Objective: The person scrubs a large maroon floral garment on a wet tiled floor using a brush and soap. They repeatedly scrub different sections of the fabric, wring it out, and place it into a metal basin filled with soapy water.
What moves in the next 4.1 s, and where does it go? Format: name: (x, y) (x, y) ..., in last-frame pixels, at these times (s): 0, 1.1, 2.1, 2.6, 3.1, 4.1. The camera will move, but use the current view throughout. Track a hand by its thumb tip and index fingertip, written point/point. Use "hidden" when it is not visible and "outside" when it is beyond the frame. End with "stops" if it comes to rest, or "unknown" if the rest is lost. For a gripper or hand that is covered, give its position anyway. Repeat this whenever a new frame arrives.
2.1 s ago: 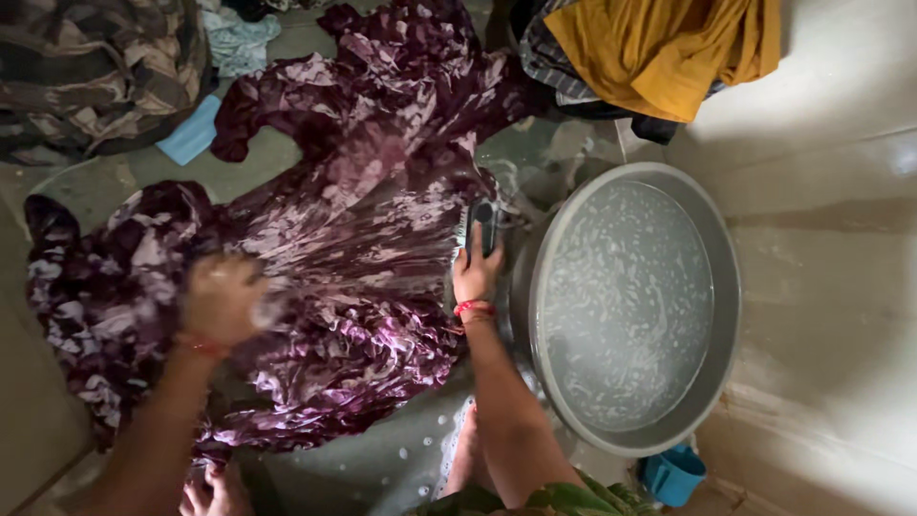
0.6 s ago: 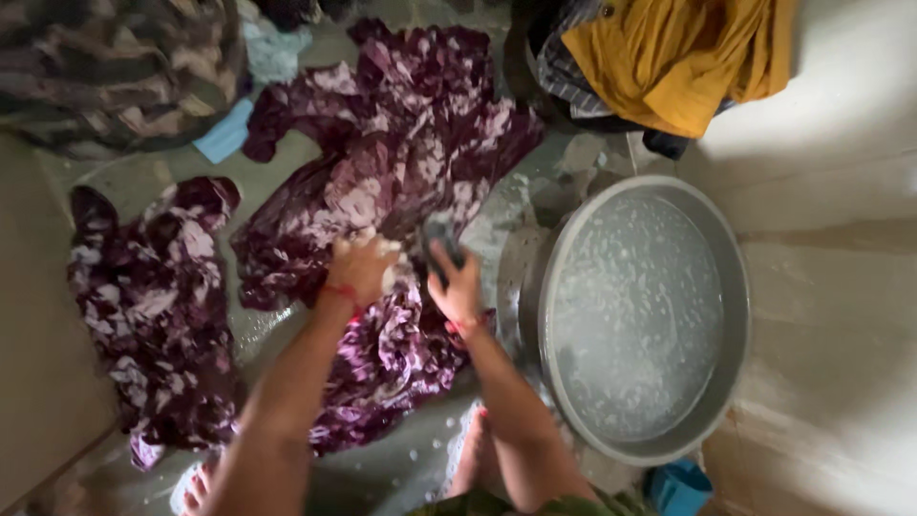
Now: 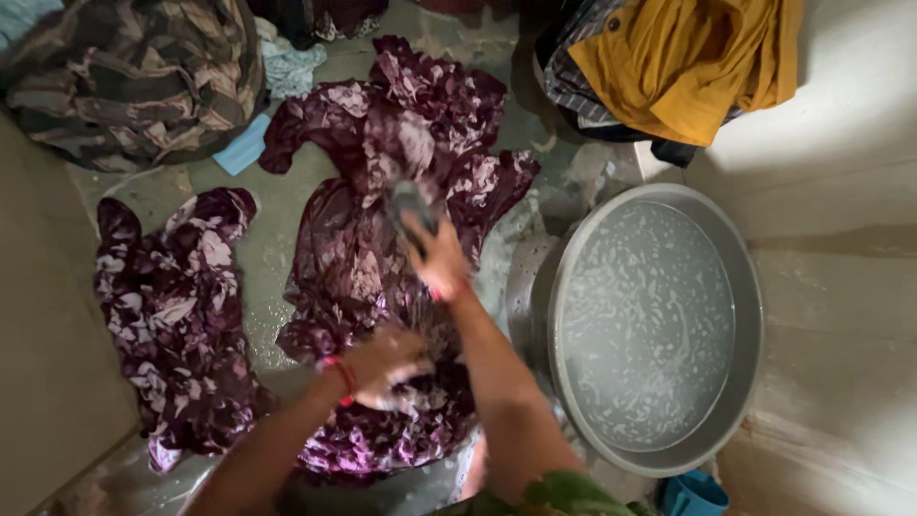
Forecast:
maroon floral garment: (365, 272) (362, 277) (368, 292) (383, 288) (356, 271) (334, 282)
dark scrub brush: (410, 215) (462, 224) (441, 225) (499, 231) (504, 265) (417, 268)
left hand: (390, 382)/(416, 340) (312, 355)/(307, 332) (321, 331)/(319, 322) (394, 314)/(394, 261) (329, 273)/(320, 252) (396, 309)/(387, 300)
right hand: (417, 245)/(416, 214) (436, 247)/(442, 227) (419, 254)/(426, 238) (478, 252)/(493, 224) (488, 284)/(504, 256) (428, 288)/(434, 260)

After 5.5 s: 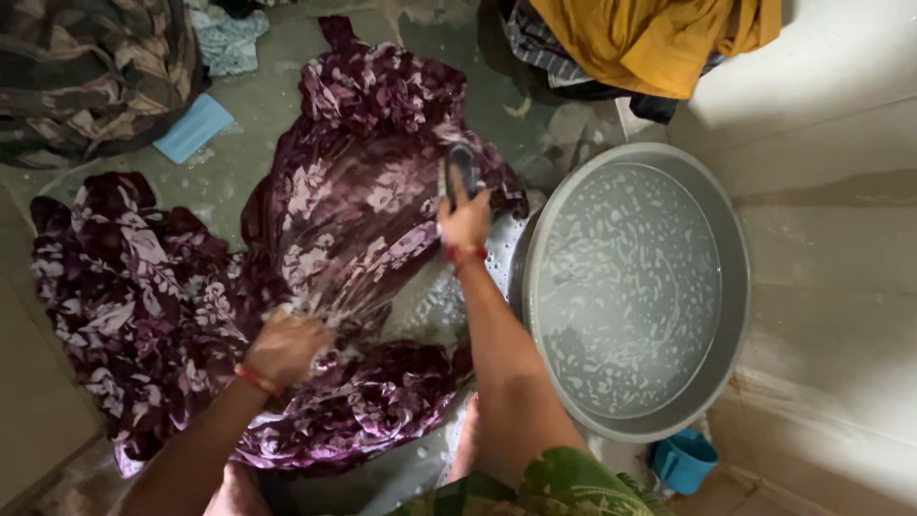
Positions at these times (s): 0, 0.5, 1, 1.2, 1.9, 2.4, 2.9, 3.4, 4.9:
maroon floral garment: (315, 280) (325, 271) (286, 293) (311, 294) (319, 295) (306, 299) (290, 290) (314, 300) (306, 309)
dark scrub brush: (458, 178) (476, 206) (341, 260) (477, 224) (428, 203) (359, 249) (421, 267) (492, 202) (430, 205)
left hand: (316, 348)/(333, 332) (351, 291)/(335, 244) (320, 308)/(325, 300) (288, 314)/(293, 302) (338, 304)/(338, 274) (302, 297)/(308, 291) (377, 262)/(374, 229) (285, 313)/(289, 300) (277, 322)/(287, 305)
right hand: (433, 192)/(449, 175) (455, 229)/(470, 201) (370, 272)/(373, 246) (456, 233)/(468, 205) (418, 239)/(437, 202) (380, 275)/(383, 239) (426, 285)/(427, 255) (469, 213)/(490, 191) (409, 215)/(417, 207)

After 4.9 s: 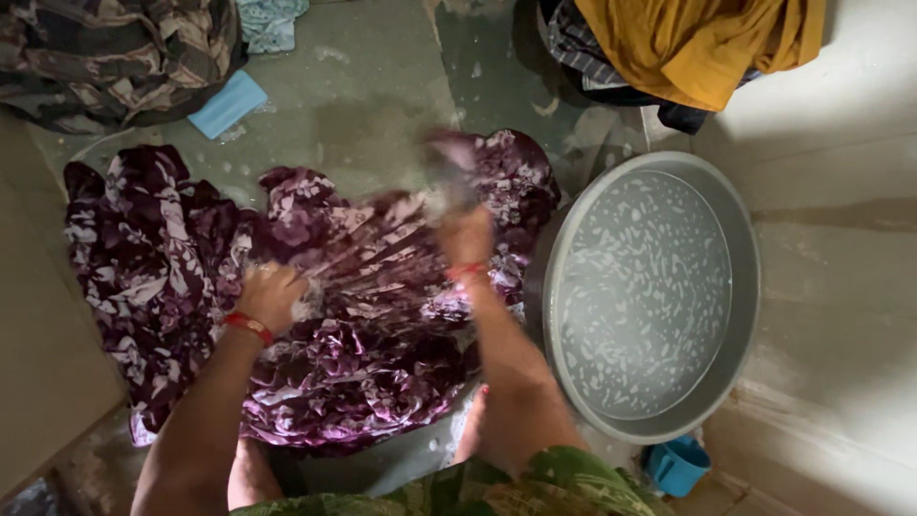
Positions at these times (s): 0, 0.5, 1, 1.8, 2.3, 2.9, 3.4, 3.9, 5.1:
maroon floral garment: (322, 294) (318, 297) (319, 293) (311, 294) (311, 281) (308, 301) (296, 306) (290, 304) (275, 324)
dark scrub brush: (454, 198) (388, 168) (439, 158) (494, 201) (507, 207) (495, 225) (458, 242) (456, 267) (472, 250)
left hand: (293, 305)/(304, 289) (288, 301)/(303, 285) (287, 307)/(305, 291) (373, 287)/(404, 257) (306, 257)/(297, 224) (307, 280)/(296, 257) (288, 272)/(269, 250) (277, 261)/(267, 235) (302, 295)/(299, 279)
right hand: (433, 207)/(441, 199) (378, 206)/(374, 167) (415, 176)/(430, 174) (470, 224)/(488, 194) (488, 230)/(506, 203) (476, 245)/(495, 218) (456, 268)/(470, 236) (439, 287)/(443, 267) (468, 261)/(480, 238)

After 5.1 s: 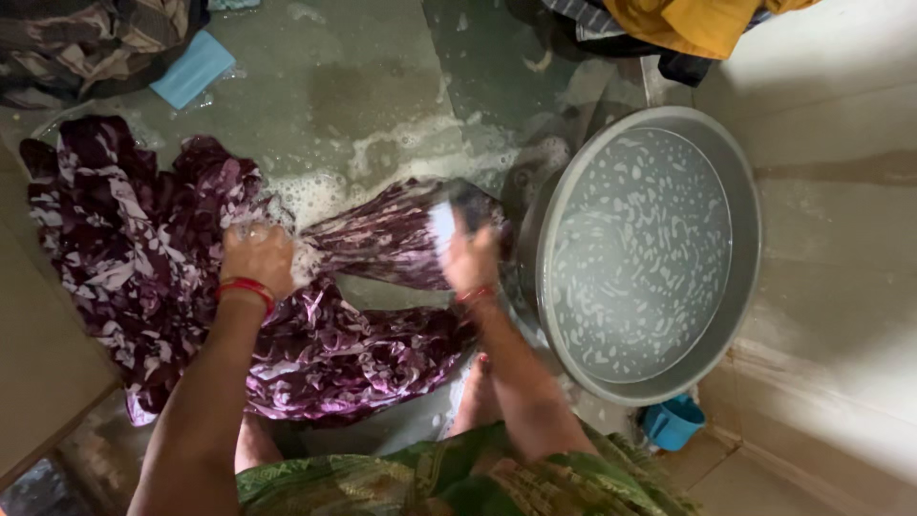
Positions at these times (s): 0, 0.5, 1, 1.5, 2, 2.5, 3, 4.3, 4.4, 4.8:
maroon floral garment: (265, 301) (280, 289) (297, 291) (267, 314) (289, 337) (305, 327) (350, 292) (387, 133) (388, 115) (402, 155)
dark scrub brush: (463, 218) (497, 202) (522, 340) (517, 354) stops
left hand: (290, 271)/(286, 254) (298, 275)/(289, 248) (292, 260)/(278, 199) (186, 284)/(144, 200) (239, 375)/(239, 350) (235, 370)/(186, 326) (330, 216)/(329, 194) (380, 331)/(381, 326) (375, 263)/(388, 245) (367, 259)/(390, 225)
right hand: (459, 229)/(470, 205) (470, 226)/(487, 188) (500, 357)/(525, 309) (385, 230)/(433, 187) (357, 389)/(351, 356) (396, 345)/(401, 301) (381, 233)/(376, 201) (572, 271)/(562, 253) (493, 277)/(475, 250) (348, 269)/(354, 218)

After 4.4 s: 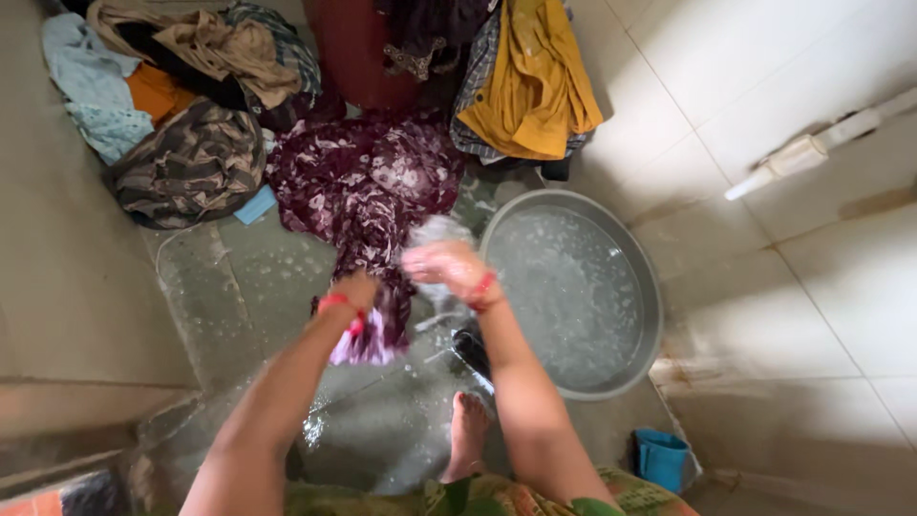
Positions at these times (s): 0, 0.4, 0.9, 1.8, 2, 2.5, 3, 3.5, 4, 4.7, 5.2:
maroon floral garment: (370, 208) (371, 202) (357, 190) (356, 253) (358, 256) (371, 202) (365, 183) (361, 199) (362, 204) (366, 198) (368, 217)
dark scrub brush: (473, 357) (473, 357) (473, 357) (453, 348) (398, 326) (412, 247) (412, 186) (411, 265) (390, 260) (409, 240) (341, 255)
left hand: (365, 302)/(375, 293) (352, 240)/(363, 223) (271, 134)/(242, 96) (345, 418)/(348, 363) (366, 410)/(373, 384) (354, 231)/(340, 226) (334, 202)/(328, 189) (331, 338)/(336, 335) (319, 374)/(316, 373) (356, 284)/(349, 269) (304, 356)/(305, 357)
right hand: (431, 267)/(419, 255) (345, 286)/(349, 259) (511, 114)/(505, 100) (446, 362)/(457, 325) (395, 348)/(393, 312) (407, 265)/(415, 231) (407, 206)/(414, 180) (401, 277)/(409, 251) (387, 266)/(391, 239) (396, 256)/(403, 232) (350, 261)/(349, 245)

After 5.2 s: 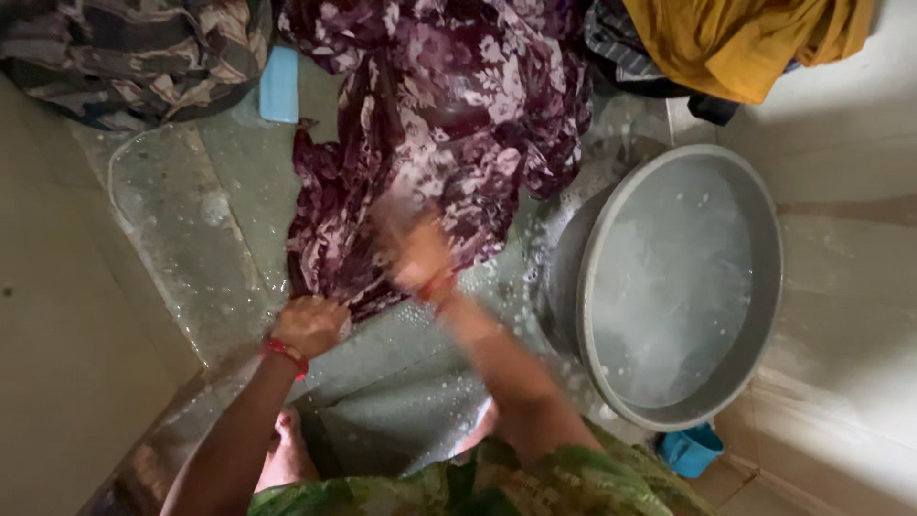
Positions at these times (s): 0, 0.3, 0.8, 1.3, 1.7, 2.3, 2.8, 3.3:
maroon floral garment: (430, 136) (417, 142) (427, 137) (428, 143) (429, 157) (431, 188) (411, 186) (424, 165)
dark scrub brush: (401, 222) (456, 158) (344, 211) (315, 280) (480, 199) (504, 168) (471, 181) (413, 197)
left hand: (334, 324)/(334, 324) (329, 332)/(328, 327) (332, 338)/(328, 333) (333, 339)/(327, 335) (371, 306)/(370, 283) (325, 267)/(312, 260) (312, 266)/(294, 255) (402, 274)/(404, 261)
right hand: (406, 218)/(407, 193) (420, 177)/(420, 155) (334, 224)/(315, 194) (323, 292)/(310, 268) (462, 208)/(473, 177) (482, 170)/(501, 143) (455, 193)/(460, 161) (421, 204)/(421, 174)

